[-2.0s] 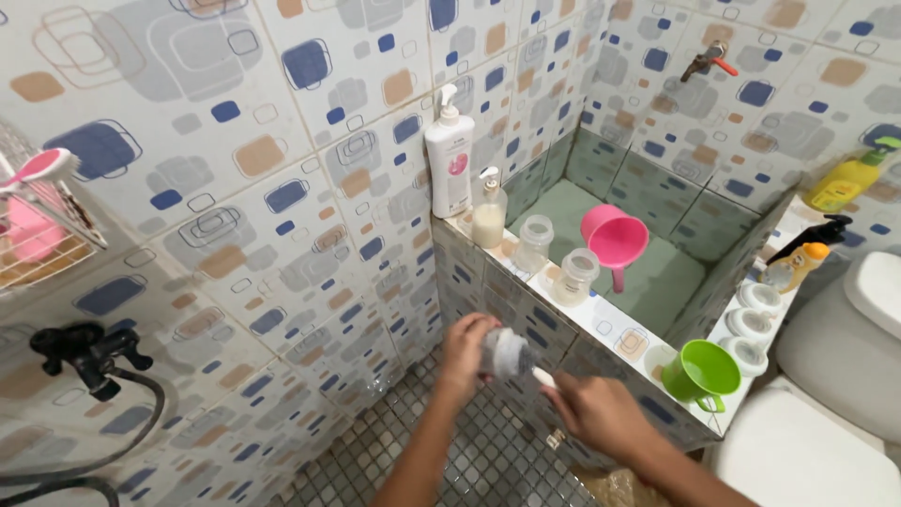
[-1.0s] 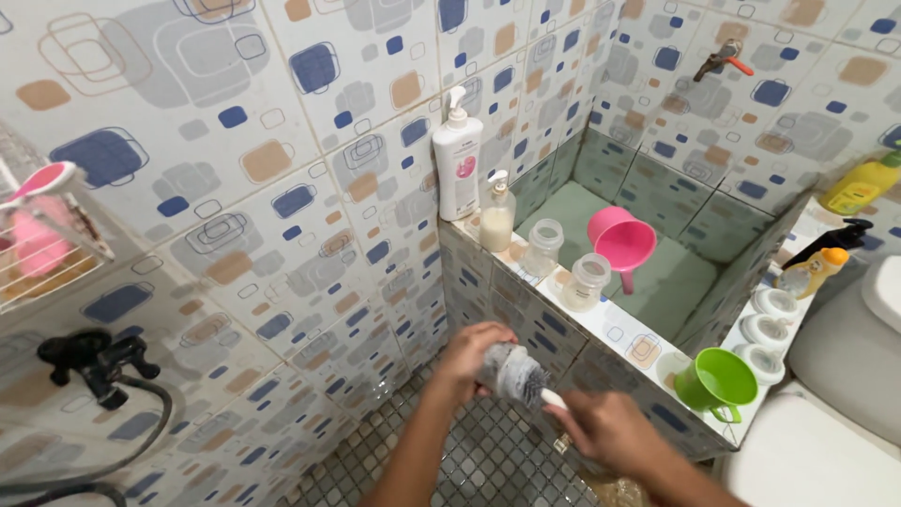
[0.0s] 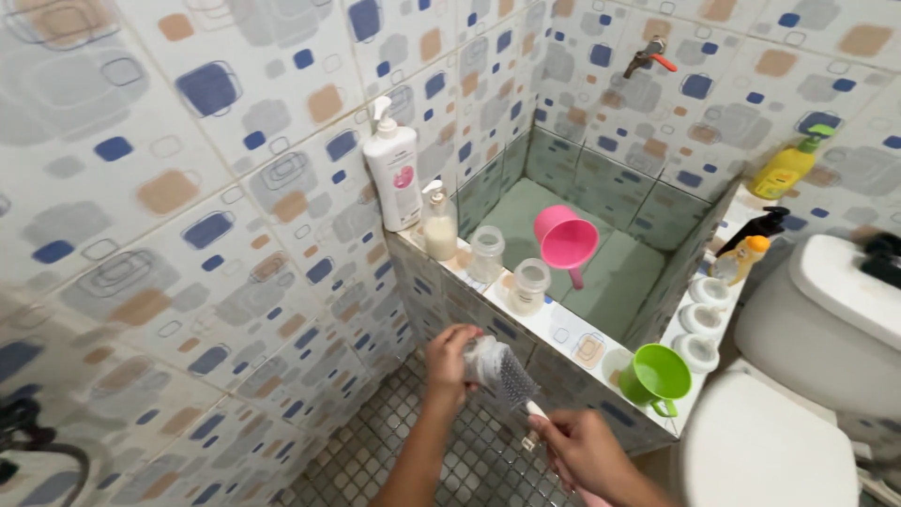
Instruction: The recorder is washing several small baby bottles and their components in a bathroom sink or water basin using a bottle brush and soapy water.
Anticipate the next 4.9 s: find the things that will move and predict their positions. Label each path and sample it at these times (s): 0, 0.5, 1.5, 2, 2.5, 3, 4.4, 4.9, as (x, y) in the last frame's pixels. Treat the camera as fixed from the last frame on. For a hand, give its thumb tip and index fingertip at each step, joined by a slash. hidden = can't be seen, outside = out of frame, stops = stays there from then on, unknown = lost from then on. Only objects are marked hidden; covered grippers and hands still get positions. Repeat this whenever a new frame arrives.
short clear baby bottle: (486, 362) (514, 356) (558, 345) (582, 339) (576, 331) (586, 337) stops
clear printed baby bottle: (528, 286) (528, 286) (528, 286) (528, 286) (528, 286) (528, 286) (568, 332) (523, 367)
pink-handled bottle brush with grey bristles: (538, 413) (570, 382) (733, 432) (752, 415) (669, 374) (676, 360) (731, 306) (570, 378)
left hand: (468, 327)/(477, 330) (484, 330)/(504, 329) (511, 337)/(555, 334) (545, 347)/(580, 342) (581, 355)/(557, 315) (540, 322)/(507, 295) (568, 353)/(551, 305) (512, 378)/(511, 334)
right hand: (533, 423)/(541, 449) (564, 394)/(570, 405) (727, 457)/(720, 450) (797, 449)/(752, 413) (702, 384)/(699, 378) (701, 367)/(701, 364) (773, 324)/(758, 312) (582, 396)/(583, 385)

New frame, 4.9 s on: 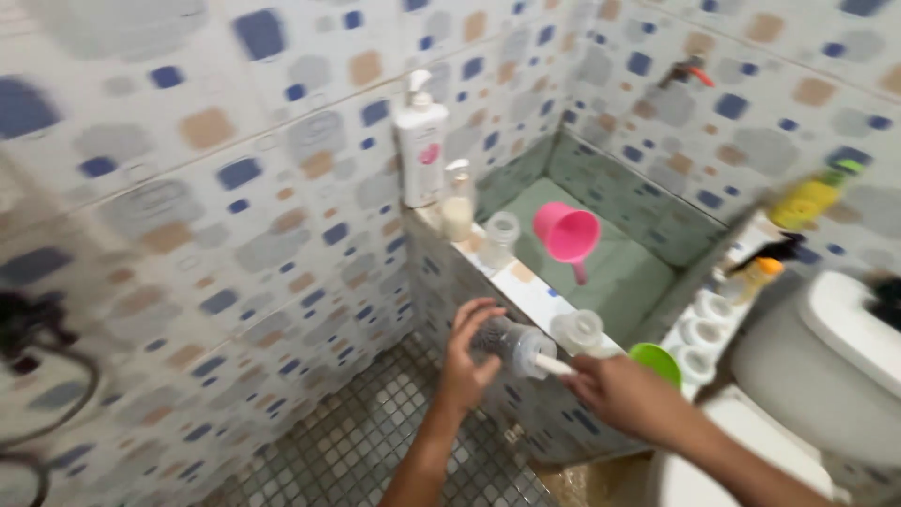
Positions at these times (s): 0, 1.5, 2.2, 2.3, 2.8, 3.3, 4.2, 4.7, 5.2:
clear printed baby bottle: (512, 344) (408, 310) (432, 302) (407, 301) (408, 294) (399, 281) (431, 289) (463, 306) (461, 309)
pink-handled bottle brush with grey bristles: (556, 366) (449, 384) (462, 362) (468, 385) (460, 379) (452, 368) (469, 356) (483, 367) (482, 376)
left hand: (500, 358)/(506, 315) (413, 296)/(435, 299) (440, 298)/(401, 271) (433, 295)/(400, 270) (424, 287)/(438, 292) (413, 266)/(433, 272) (438, 275)/(392, 259) (455, 285)/(454, 280) (468, 299)/(429, 282)
right hand: (565, 384)/(567, 375) (451, 425)/(455, 423) (472, 400)/(473, 388) (484, 404)/(484, 392) (474, 417)/(469, 402) (452, 401)/(456, 396) (467, 398)/(468, 392) (478, 407)/(481, 399) (479, 408)/(485, 408)

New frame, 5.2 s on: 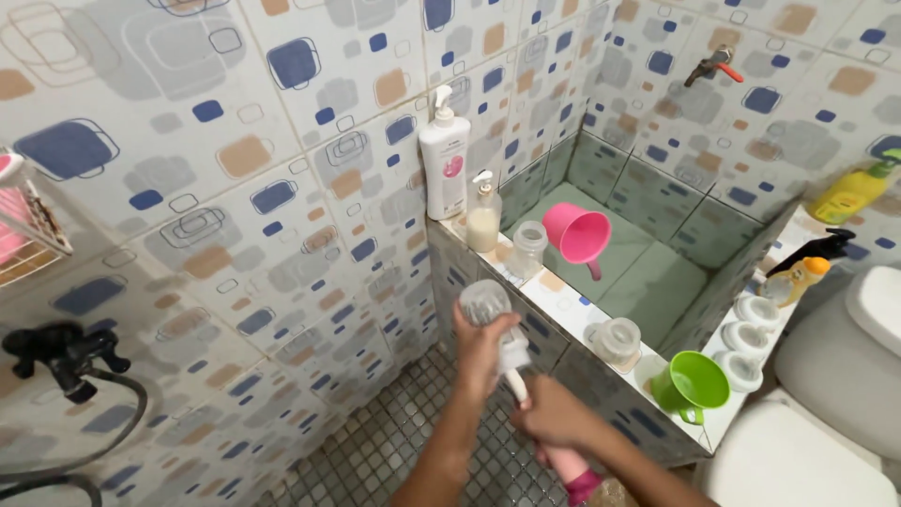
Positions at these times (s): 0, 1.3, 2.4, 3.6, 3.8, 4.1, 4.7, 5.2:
clear printed baby bottle: (494, 321) (494, 361) (484, 336) (478, 366) (478, 385) (476, 358) (488, 381) (476, 377)
pink-handled bottle brush with grey bristles: (518, 389) (548, 392) (544, 369) (543, 402) (540, 422) (541, 393) (537, 413) (524, 425)
left hand: (502, 311)/(461, 294) (478, 323)/(485, 319) (467, 306)/(476, 306) (466, 314)/(477, 317) (467, 323)/(475, 323) (454, 312)/(467, 320) (472, 335)/(469, 327) (465, 338)/(460, 328)
right hand: (517, 422)/(523, 421) (536, 408)/(542, 401) (533, 391)/(538, 396) (527, 403)/(542, 412) (533, 411)/(543, 417) (527, 409)/(533, 419) (525, 424)/(545, 426) (508, 428)/(523, 456)

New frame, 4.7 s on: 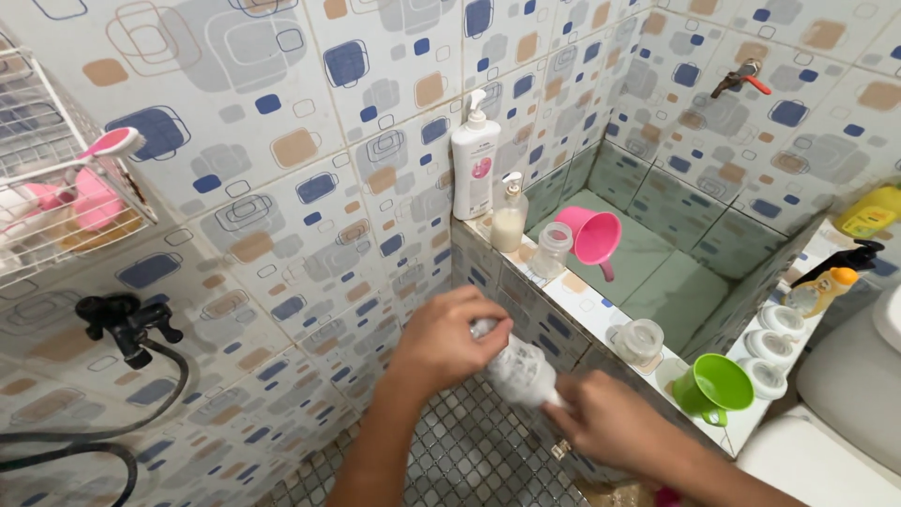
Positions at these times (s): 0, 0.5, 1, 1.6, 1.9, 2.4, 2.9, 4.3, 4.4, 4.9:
clear printed baby bottle: (515, 366) (497, 371) (474, 354) (462, 332) (485, 348) (483, 330) (439, 325) (580, 300) (579, 297) (579, 283)
pink-handled bottle brush with grey bristles: (559, 403) (546, 415) (522, 410) (515, 394) (520, 412) (517, 398) (560, 407) (804, 454) (819, 426) (735, 383)
left hand: (501, 322)/(498, 315) (490, 329)/(485, 320) (477, 330)/(478, 323) (483, 316)/(424, 300) (484, 323)/(466, 316) (494, 317)/(470, 309) (458, 319)/(424, 308) (559, 288)/(573, 301) (556, 285)/(572, 299) (543, 284)/(570, 296)
right hand: (548, 412)/(567, 416) (530, 417)/(544, 445) (517, 432)/(522, 435) (503, 415)/(510, 431) (519, 427)/(521, 425) (525, 422)/(532, 421) (549, 425)/(544, 408) (847, 486)/(814, 468) (876, 470)/(838, 445) (782, 403)/(774, 398)

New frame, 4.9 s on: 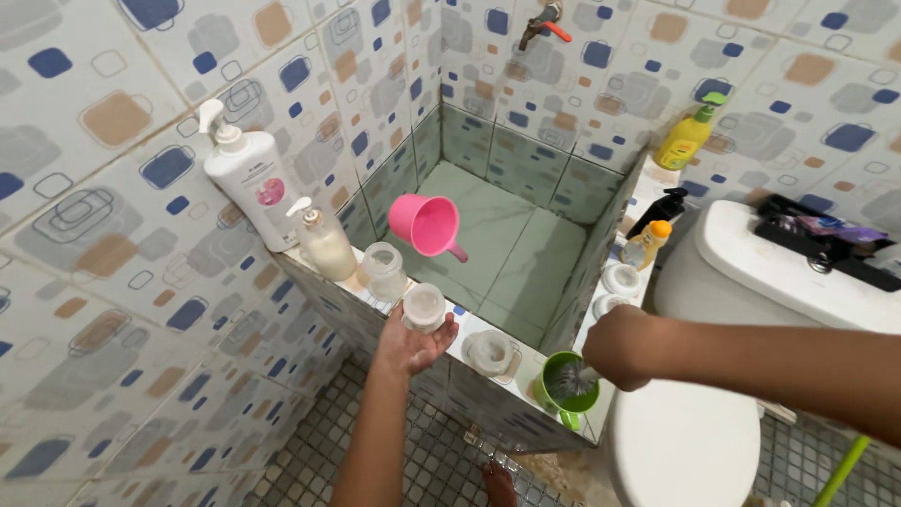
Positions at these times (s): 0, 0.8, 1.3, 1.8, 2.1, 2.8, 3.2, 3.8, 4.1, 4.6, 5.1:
clear baby bottle: (384, 270) (384, 270) (381, 271) (337, 311) (438, 414) (449, 457) (410, 477) (310, 445) (258, 436) (299, 434) (258, 409)
pink-handled bottle brush with grey bristles: (598, 368) (598, 367) (602, 387) (603, 377) (603, 385) (551, 429) (497, 447) (377, 472) (362, 487) (359, 475) (341, 460)
left hand: (404, 299)/(436, 304) (393, 305)/(350, 274) (402, 289)/(374, 260) (378, 319)/(339, 293) (465, 426)/(439, 377) (478, 453)/(456, 402) (446, 465)/(424, 412) (357, 404)/(320, 383) (286, 383)/(319, 387) (323, 393)/(343, 392) (309, 363)/(326, 360)
right hand: (640, 380)/(634, 374) (634, 368)/(629, 363) (633, 381)/(634, 374) (626, 382)/(634, 382) (631, 385)/(639, 389) (586, 442)/(590, 416) (529, 461)/(553, 438) outside/(392, 479) outside/(378, 502) outside outside/(354, 489)

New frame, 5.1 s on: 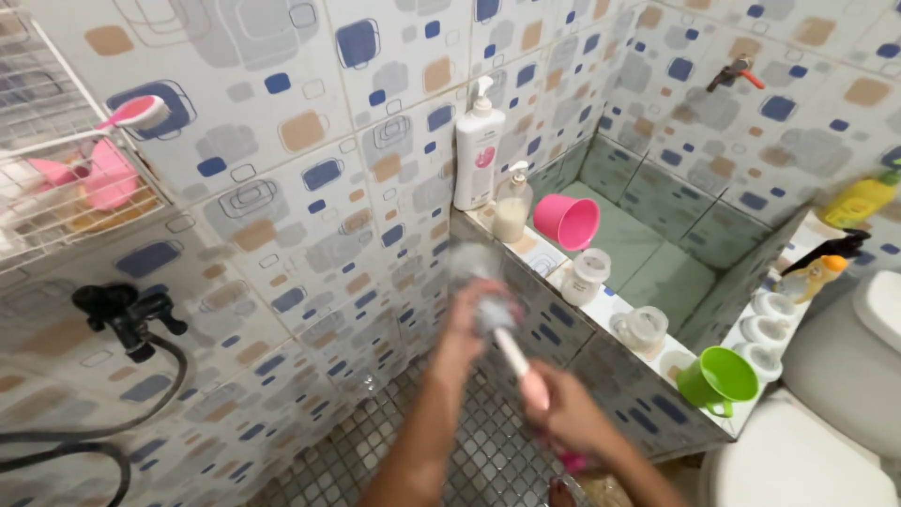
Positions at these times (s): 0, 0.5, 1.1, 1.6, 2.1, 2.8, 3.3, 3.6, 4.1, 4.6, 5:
clear baby bottle: (481, 284) (484, 295) (498, 310) (471, 321) (470, 319) (486, 319) (512, 331) (533, 330) (544, 348) (539, 332) (552, 332)
pink-handled bottle brush with grey bristles: (512, 353) (511, 362) (531, 372) (511, 393) (514, 402) (525, 389) (537, 391) (560, 393) (575, 420) (577, 415) (578, 393)
left hand: (494, 280)/(503, 284) (496, 290)/(505, 295) (504, 310)/(491, 304) (484, 312)/(497, 322) (487, 311)/(502, 320) (496, 313)/(509, 321) (521, 325)/(536, 334) (518, 326)/(527, 326) (549, 340)/(562, 351) (547, 326)/(560, 337) (550, 329)/(563, 337)
right hand: (524, 407)/(516, 380) (509, 419)/(506, 392) (537, 409)/(539, 390) (528, 440)/(517, 413) (534, 444)/(520, 412) (546, 434)/(539, 413) (551, 434)/(548, 416) (569, 432)/(570, 400) (592, 476)/(579, 453) (596, 474)/(582, 452) (584, 450)/(574, 432)

